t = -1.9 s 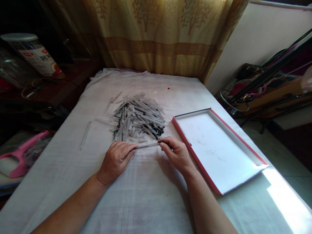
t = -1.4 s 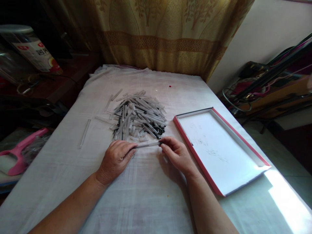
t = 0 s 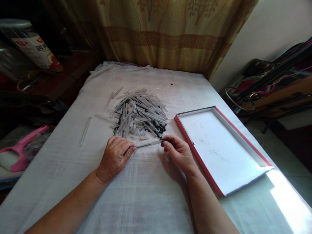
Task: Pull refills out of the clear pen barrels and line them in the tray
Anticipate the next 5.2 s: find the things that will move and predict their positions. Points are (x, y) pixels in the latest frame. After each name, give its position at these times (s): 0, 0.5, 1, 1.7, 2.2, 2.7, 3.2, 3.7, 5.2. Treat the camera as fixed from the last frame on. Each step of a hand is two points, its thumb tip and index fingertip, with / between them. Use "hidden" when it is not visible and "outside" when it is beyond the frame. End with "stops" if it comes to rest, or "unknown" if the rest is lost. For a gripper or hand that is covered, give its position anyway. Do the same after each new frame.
clear pen barrel: (146, 144) (146, 143) (147, 144) (158, 137) (159, 139) (155, 142) (150, 144) (148, 146) (147, 145)
clear pen cap: hidden hidden hidden hidden (132, 144) (128, 139) (131, 141) stops
left hand: (135, 148)/(134, 147) (136, 148)/(134, 146) (136, 148)/(135, 148) (139, 150)/(135, 146) (134, 146)/(133, 143) (124, 135)/(125, 134) (130, 138)/(132, 138) (135, 141)/(136, 140) (136, 141)/(136, 141)
right hand: (164, 142)/(162, 140) (164, 140)/(163, 140) (164, 139)/(164, 146) (168, 138)/(167, 140) (168, 139)/(166, 140) (165, 142)/(160, 142) (160, 144)/(155, 143) (156, 148)/(150, 146) (153, 147)/(148, 146)

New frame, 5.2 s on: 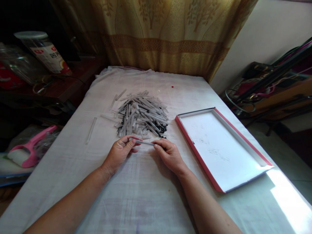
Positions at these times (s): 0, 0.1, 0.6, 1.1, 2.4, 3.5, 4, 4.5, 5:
clear pen barrel: (149, 144) (150, 144) (147, 143) (145, 143) (194, 126) hidden (188, 127) stops
left hand: (139, 139)/(139, 140) (140, 140)/(140, 140) (135, 137)/(129, 149) (134, 134)/(133, 147) (136, 139)/(137, 143) (137, 141)/(137, 145) (136, 142)/(138, 146) (137, 144)/(139, 134) (134, 140)/(135, 137)
right hand: (155, 145)/(150, 145) (156, 145)/(151, 145) (157, 146)/(151, 146) (153, 149)/(147, 146) (198, 128)/(197, 127) (168, 125)/(168, 120) (166, 126)/(165, 125) (162, 139)/(157, 137) (164, 129)/(163, 127)

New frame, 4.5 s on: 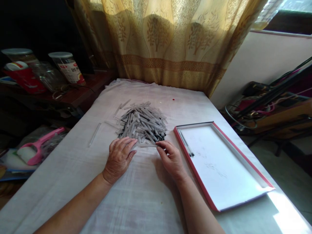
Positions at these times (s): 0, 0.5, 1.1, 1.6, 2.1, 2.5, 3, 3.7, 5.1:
clear pen barrel: (145, 146) (140, 145) (139, 144) (137, 145) (141, 147) (140, 148) (136, 147) (140, 149) (143, 150)
thin black pen refill: hidden (158, 134) (175, 137) (171, 140) (158, 144) (140, 148) hidden hidden hidden
small black pen end plug: hidden hidden hidden hidden hidden hidden (162, 145) (162, 145) (156, 149)
left hand: (135, 150)/(137, 141) (132, 147)/(134, 144) (130, 146)/(133, 142) (129, 146)/(132, 142) (133, 150)/(137, 147) (135, 153)/(138, 149) (131, 150)/(134, 147) (134, 152)/(137, 148) (135, 153)/(138, 149)
right hand: (158, 148)/(154, 145) (162, 138)/(161, 137) (185, 137)/(183, 137) (188, 137)/(187, 139) (168, 140)/(166, 140) (155, 148)/(152, 140) (164, 145)/(161, 142) (162, 146)/(162, 144) (156, 150)/(154, 151)

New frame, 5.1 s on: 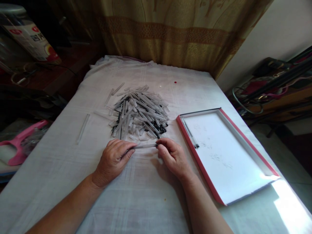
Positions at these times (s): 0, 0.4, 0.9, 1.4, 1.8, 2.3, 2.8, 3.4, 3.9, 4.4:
clear pen barrel: (142, 146) (142, 146) (142, 147) (143, 145) (143, 145) (144, 145) (145, 142) (154, 138) (155, 141) (155, 143)
left hand: (133, 150)/(137, 145) (133, 150)/(137, 146) (134, 150)/(137, 146) (130, 148)/(129, 145) (131, 148)/(130, 146) (132, 148)/(131, 146) (135, 150)/(133, 140) (133, 146)/(134, 143) (129, 144)/(127, 140) (132, 147)/(127, 142)
right hand: (158, 146)/(155, 147) (158, 147)/(156, 145) (158, 148)/(156, 147) (162, 144)/(161, 144) (162, 144)/(161, 144) (162, 144)/(161, 146) (161, 144)/(158, 143) (167, 139)/(165, 139) (168, 140)/(165, 140) (166, 142)/(163, 141)

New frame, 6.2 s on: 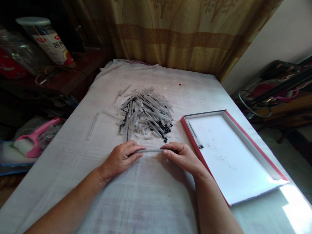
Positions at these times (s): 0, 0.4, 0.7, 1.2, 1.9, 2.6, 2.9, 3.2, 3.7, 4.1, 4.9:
clear pen barrel: (155, 151) (153, 148) (154, 149) (201, 120) (197, 133) stops
clear pen barrel: hidden hidden hidden hidden hidden hidden hidden (155, 127) (145, 139) (136, 135) (136, 135)
left hand: (142, 154)/(147, 149) (141, 152)/(146, 149) (142, 152)/(146, 149) (139, 148)/(142, 138) (140, 149)/(143, 145) (139, 149)/(143, 145) (138, 148)/(143, 145) (138, 148)/(142, 146) (131, 142)/(133, 132) (128, 140)/(129, 137) (128, 139)/(128, 136)
right hand: (163, 152)/(159, 151) (159, 151)/(155, 152) (159, 150)/(154, 151) (204, 128)/(203, 124) (201, 137)/(198, 134) (202, 136)/(199, 131) (191, 130)/(189, 127) (162, 132)/(162, 132) (160, 141)/(158, 139) (171, 133)/(168, 133) (172, 137)/(172, 138)

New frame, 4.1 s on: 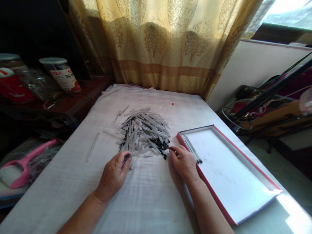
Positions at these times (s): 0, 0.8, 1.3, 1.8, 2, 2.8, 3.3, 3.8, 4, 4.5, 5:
clear pen barrel: (138, 153) (137, 153) (138, 153) (139, 154) (140, 154) (145, 158) (139, 154) (144, 158) stops
thin black pen refill: (162, 144) (162, 150) (169, 144) (175, 147) (171, 149) (145, 158) hidden hidden hidden hidden hidden
small black pen end plug: hidden (160, 169) (160, 169) (160, 169) (160, 169) (160, 169) (160, 168) (163, 157) (162, 156) stops
left hand: (130, 159)/(131, 155) (130, 157)/(130, 154) (130, 157)/(132, 154) (130, 157)/(133, 154) (131, 157)/(133, 154) (137, 163)/(139, 159) (133, 159)/(133, 156) (136, 163)/(137, 160) stops
right hand: (170, 149)/(167, 149) (172, 154)/(171, 155) (178, 148)/(178, 148) (188, 143)/(188, 145) (184, 145)/(185, 146) (160, 155)/(158, 154) (160, 168)/(159, 166) (166, 155)/(163, 154) (162, 157)/(159, 155) (162, 161)/(158, 158) (160, 160)/(158, 156)

